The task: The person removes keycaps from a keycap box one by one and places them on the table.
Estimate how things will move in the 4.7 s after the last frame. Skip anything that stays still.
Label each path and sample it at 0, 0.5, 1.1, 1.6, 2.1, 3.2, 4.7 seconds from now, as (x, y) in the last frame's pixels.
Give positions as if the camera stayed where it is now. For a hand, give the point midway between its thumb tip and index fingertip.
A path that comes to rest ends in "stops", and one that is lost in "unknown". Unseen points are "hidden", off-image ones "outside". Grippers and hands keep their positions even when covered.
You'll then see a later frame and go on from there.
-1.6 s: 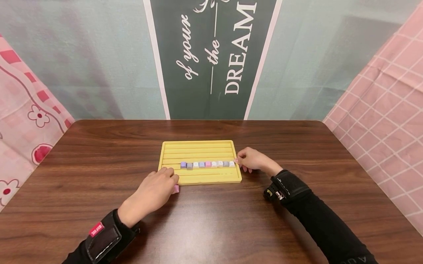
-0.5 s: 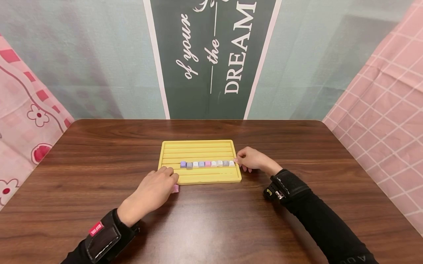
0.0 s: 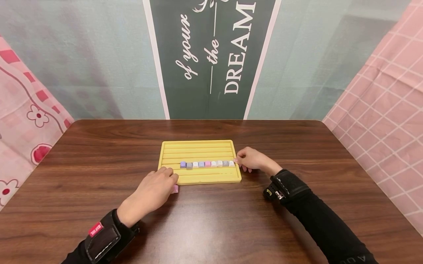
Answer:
left hand: (177, 191) (177, 191) (177, 190) (177, 191) (177, 190) (177, 186) (180, 173)

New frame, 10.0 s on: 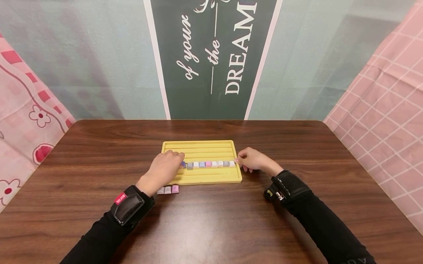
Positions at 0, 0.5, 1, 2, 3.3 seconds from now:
purple keycap: (184, 165) (183, 165) (183, 166) (182, 168) (184, 181)
left hand: (184, 166) (184, 167) (184, 167) (184, 170) (185, 183)

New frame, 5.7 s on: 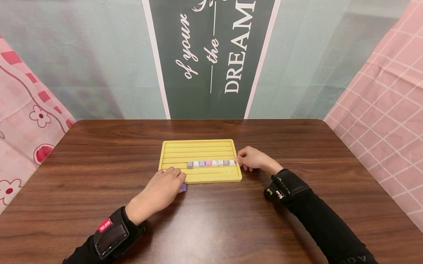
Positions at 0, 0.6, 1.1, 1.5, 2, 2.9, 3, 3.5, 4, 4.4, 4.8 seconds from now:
left hand: (184, 190) (184, 191) (184, 189) (185, 181) (187, 176) (188, 171) (188, 171) (188, 170) (189, 169) stops

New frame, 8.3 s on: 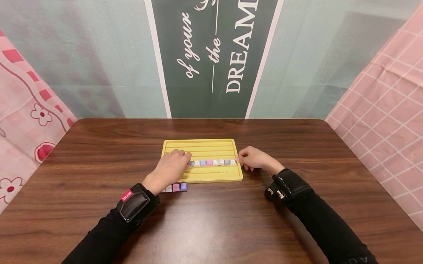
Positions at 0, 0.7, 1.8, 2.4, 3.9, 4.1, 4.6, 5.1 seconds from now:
gray keycap: (192, 164) (192, 165) (193, 175) (193, 180) (192, 187) stops
left hand: (192, 166) (193, 169) (195, 178) (194, 182) (194, 189) stops

